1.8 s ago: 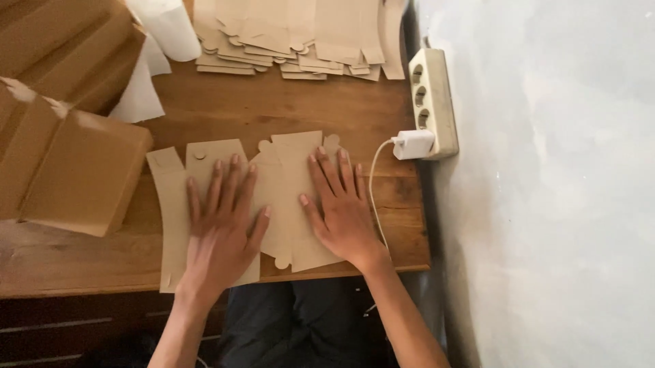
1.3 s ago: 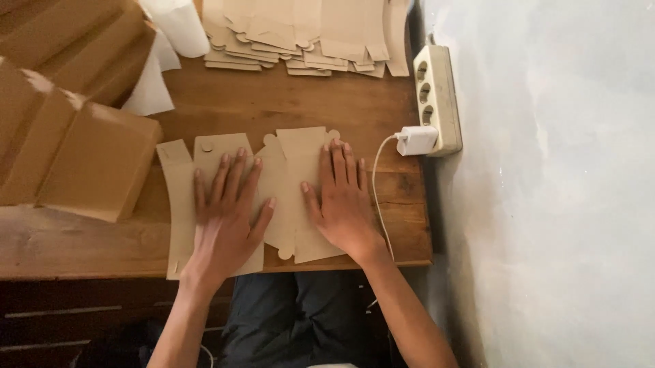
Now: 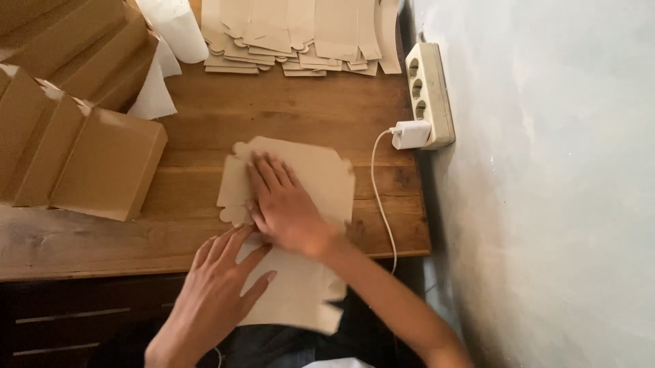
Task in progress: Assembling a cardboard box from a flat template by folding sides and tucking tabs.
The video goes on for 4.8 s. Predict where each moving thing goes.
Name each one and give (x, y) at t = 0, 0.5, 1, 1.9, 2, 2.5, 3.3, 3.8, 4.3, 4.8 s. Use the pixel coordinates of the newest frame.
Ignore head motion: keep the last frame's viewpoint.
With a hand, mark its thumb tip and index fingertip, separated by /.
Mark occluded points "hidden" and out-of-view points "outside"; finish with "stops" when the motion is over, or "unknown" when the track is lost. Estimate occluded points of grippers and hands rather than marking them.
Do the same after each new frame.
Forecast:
flat cardboard box template: (283, 237) (288, 225) (287, 221) (269, 205) (268, 205) (268, 201) (266, 205) (264, 204) (259, 203) (254, 201)
left hand: (272, 274)/(266, 249) (296, 245)/(287, 198) (280, 256)/(262, 220) (266, 235)/(240, 175) (271, 235)/(240, 171) (286, 222)/(266, 162) (286, 240)/(263, 161) (271, 255)/(228, 178) (305, 234)/(285, 174) (308, 232)/(291, 174)
right hand: (247, 202)/(249, 164) (284, 227)/(278, 198) (284, 246)/(277, 219) (306, 185)/(324, 144) (305, 185)/(323, 144) (307, 199)/(326, 157) (263, 198)/(268, 157) (303, 207)/(322, 169) (336, 234)/(346, 203) (325, 234)/(331, 201)

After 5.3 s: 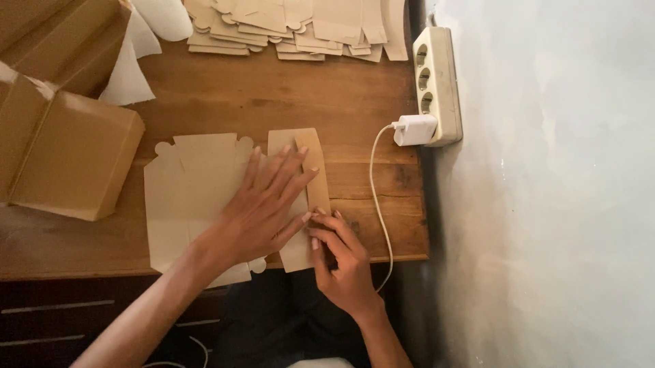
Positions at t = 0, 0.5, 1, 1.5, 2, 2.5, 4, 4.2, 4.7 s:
left hand: (310, 216)/(314, 173) (322, 229)/(317, 167) (319, 227)/(313, 166) (316, 216)/(313, 161) (315, 218)/(310, 156) (312, 219)/(307, 162) (314, 218)/(302, 168) stops
right hand: (316, 239)/(305, 232) (331, 231)/(341, 233) (324, 213)/(338, 214) (325, 169)/(337, 176) (323, 146)/(337, 158) (324, 209)/(334, 225) (321, 196)/(330, 200) (321, 175)/(328, 181) (322, 171)/(329, 175)

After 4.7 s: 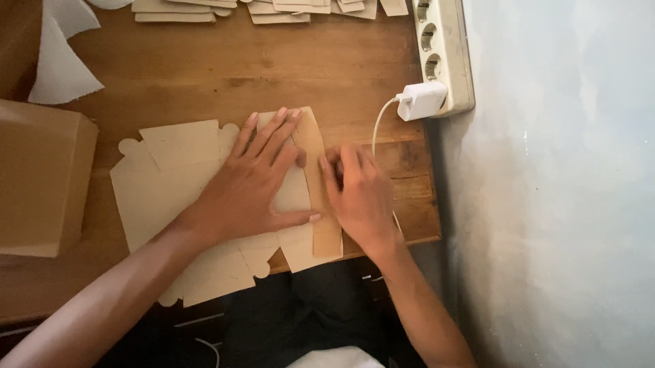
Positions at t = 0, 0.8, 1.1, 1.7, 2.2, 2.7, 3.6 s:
right hand: (323, 161)/(331, 165) (326, 196)/(336, 197) (319, 155)/(332, 162) (327, 192)/(342, 199) (335, 212)/(348, 222) (317, 141)/(333, 150) (331, 216)/(341, 223)

